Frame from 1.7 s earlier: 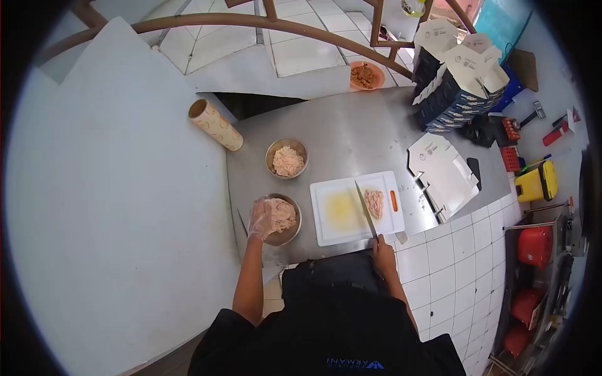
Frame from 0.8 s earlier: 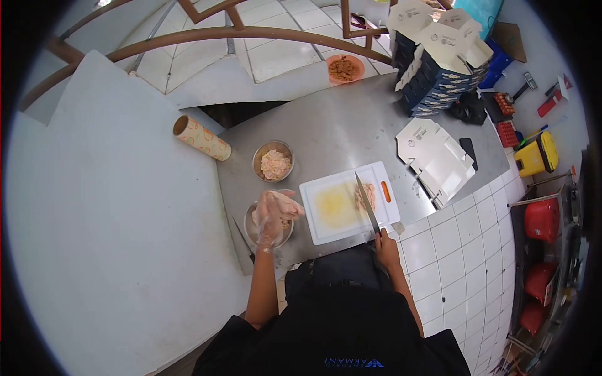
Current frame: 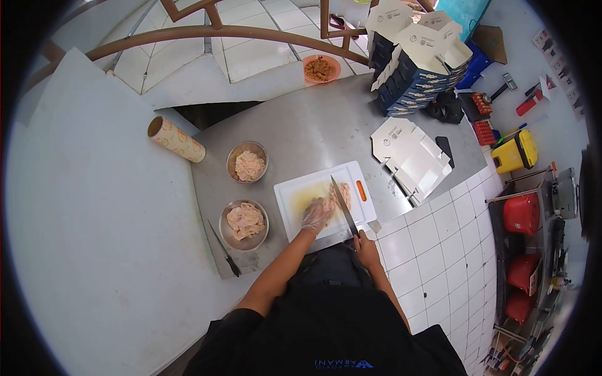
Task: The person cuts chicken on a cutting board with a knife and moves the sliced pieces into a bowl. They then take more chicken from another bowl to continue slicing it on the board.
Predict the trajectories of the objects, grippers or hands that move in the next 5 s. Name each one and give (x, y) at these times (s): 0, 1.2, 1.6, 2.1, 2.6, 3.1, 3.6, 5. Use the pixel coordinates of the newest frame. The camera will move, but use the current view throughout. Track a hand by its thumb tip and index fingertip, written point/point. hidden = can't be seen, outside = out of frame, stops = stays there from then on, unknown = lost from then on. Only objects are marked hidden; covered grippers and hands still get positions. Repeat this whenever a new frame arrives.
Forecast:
large kitchen knife: (344, 209) (345, 210) (356, 205) (333, 214) (334, 210) (333, 202) (313, 196) (340, 198)
large raw chicken piece: (325, 205) (324, 208) (323, 210) (319, 214) (309, 216) (315, 212) (314, 210) (325, 211)
left hand: (332, 208)/(326, 206) (330, 219)/(324, 211) (327, 206)/(327, 207) (315, 207)/(320, 208) (296, 215)/(293, 206) (311, 219)/(312, 212) (316, 213)/(316, 208) (326, 207)/(321, 211)
right hand: (355, 237)/(358, 237) (354, 239)/(358, 239) (361, 237)/(364, 237) (348, 241)/(352, 240) (347, 239)/(352, 238) (339, 232)/(344, 233) (323, 225)/(329, 222) (348, 231)/(352, 230)

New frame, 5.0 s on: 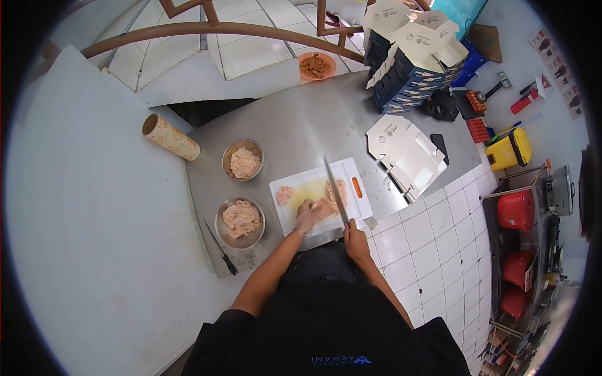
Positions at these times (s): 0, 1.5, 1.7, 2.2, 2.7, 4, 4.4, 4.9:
large kitchen knife: (337, 195) (303, 184) (315, 200) (334, 196) (332, 201) (312, 195) (324, 191) (332, 198)
large raw chicken piece: (322, 208) (310, 210) (314, 207) (308, 212) (317, 209) (314, 208) (310, 214) hidden
left hand: (322, 204)/(317, 208) (316, 216)/(316, 209) (318, 213)/(317, 206) (313, 211)/(305, 210) (317, 209)/(312, 214) (318, 212)/(318, 207) (299, 204)/(298, 202) (293, 193)/(289, 191)
right hand: (345, 227)/(349, 227) (316, 214)/(321, 206) (326, 227)/(331, 221) (344, 225)/(348, 224) (344, 230)/(348, 229) (325, 221)/(329, 216) (333, 219)/(337, 217) (343, 225)/(347, 226)

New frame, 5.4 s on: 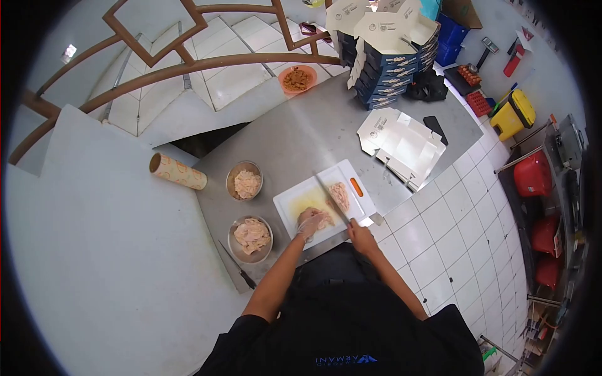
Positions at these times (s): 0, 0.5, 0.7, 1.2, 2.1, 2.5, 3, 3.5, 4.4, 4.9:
large kitchen knife: (334, 202) (329, 205) (325, 204) (336, 201) (336, 204) (347, 199) (331, 208) (322, 209) (320, 217) (301, 200)
left hand: (323, 214)/(320, 213) (303, 224)/(300, 223) (306, 216)/(304, 220) (319, 216)/(312, 215) (321, 217)/(319, 213) (325, 210)/(329, 212) (309, 218)/(306, 217) (318, 224)/(321, 220) (318, 224)/(315, 215) (318, 224)/(316, 218)
right hand: (348, 227)/(351, 225) (343, 230)/(348, 229) (341, 230)/(346, 229) (348, 229)/(353, 229) (348, 231)/(353, 232) (355, 229)/(359, 229) (345, 231)/(350, 231) (338, 231)/(344, 230) (340, 239)/(344, 235) (320, 222)/(323, 215)

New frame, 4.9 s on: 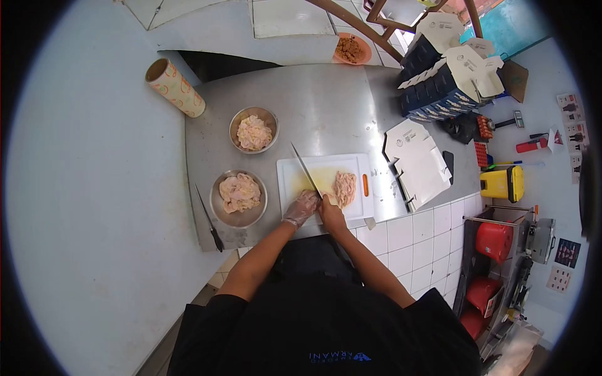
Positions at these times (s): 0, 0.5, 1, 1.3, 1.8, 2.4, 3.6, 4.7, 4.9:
large kitchen knife: (309, 175) (320, 193) (317, 188) (308, 174) (309, 177) (351, 190) (310, 169) (320, 191) (342, 193)
small raw chicken piece: (315, 199) (316, 200) (316, 199) (313, 198) (314, 198) (329, 201) (316, 194) (311, 200) (311, 201)
left hand: (316, 207)/(317, 200) (318, 207)/(319, 203) (316, 207)/(319, 202) (316, 208)/(318, 204) (315, 205)/(317, 201) (328, 195)/(328, 192) (318, 201)/(320, 195) (316, 206)/(315, 204) (309, 201)/(308, 198)
right hand: (320, 206)/(324, 199) (328, 225)/(334, 218) (327, 219)/(333, 215) (319, 203)/(325, 198) (319, 209)/(325, 202) (352, 224)/(354, 223) (320, 202)/(326, 197) (331, 221)/(336, 218) (345, 223)/(349, 223)

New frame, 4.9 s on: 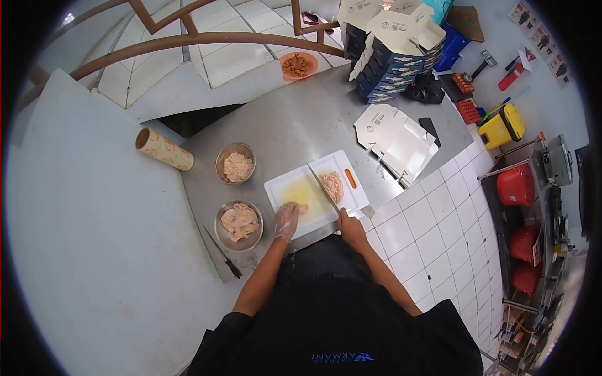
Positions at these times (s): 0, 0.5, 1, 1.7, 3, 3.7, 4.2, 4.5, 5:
large kitchen knife: (326, 192) (337, 195) (354, 195) (351, 197) (315, 202) (303, 208) (299, 201) (284, 185) (317, 192)
left hand: (298, 208)/(297, 206) (314, 205)/(309, 204) (331, 185)/(324, 184) (305, 191)/(304, 189) (303, 218)/(291, 199) (290, 213)/(290, 205) (294, 206)/(294, 202) (292, 206)/(292, 202) (300, 205)/(297, 200)
right hand: (339, 218)/(344, 217) (348, 222)/(352, 222) (361, 224)/(363, 224) (359, 225)/(363, 228) (330, 224)/(334, 223) (321, 230)/(325, 228) (314, 225)/(318, 221) (300, 208)/(304, 204) (330, 217)/(335, 216)

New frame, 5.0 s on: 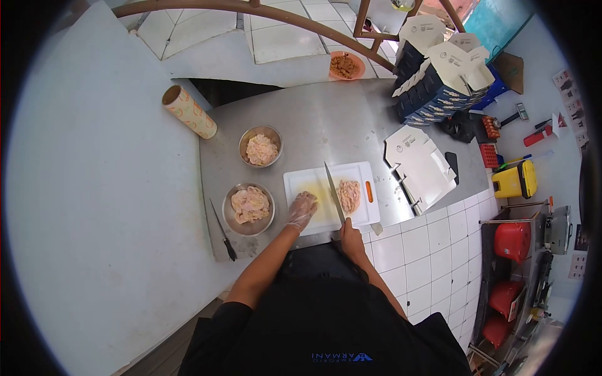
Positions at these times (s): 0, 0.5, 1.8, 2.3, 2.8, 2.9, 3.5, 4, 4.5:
large kitchen knife: (336, 196) (343, 199) (322, 205) (320, 201) (327, 191) (336, 193) (329, 201) (328, 200) (344, 196)
left hand: (316, 205)/(314, 200) (337, 197)/(332, 194) (317, 204)/(316, 200) (317, 203)/(316, 200) (309, 208)/(308, 207) (305, 214)/(304, 213) (309, 241)/(306, 239) (254, 212)/(252, 210) (252, 210)/(249, 202)
right hand: (343, 224)/(347, 225) (348, 229)/(352, 229) (334, 233)/(338, 231) (331, 228)/(336, 225) (337, 217)/(342, 215) (343, 221)/(347, 220) (340, 231)/(344, 229) (341, 228)/(344, 227) (349, 225)/(353, 224)

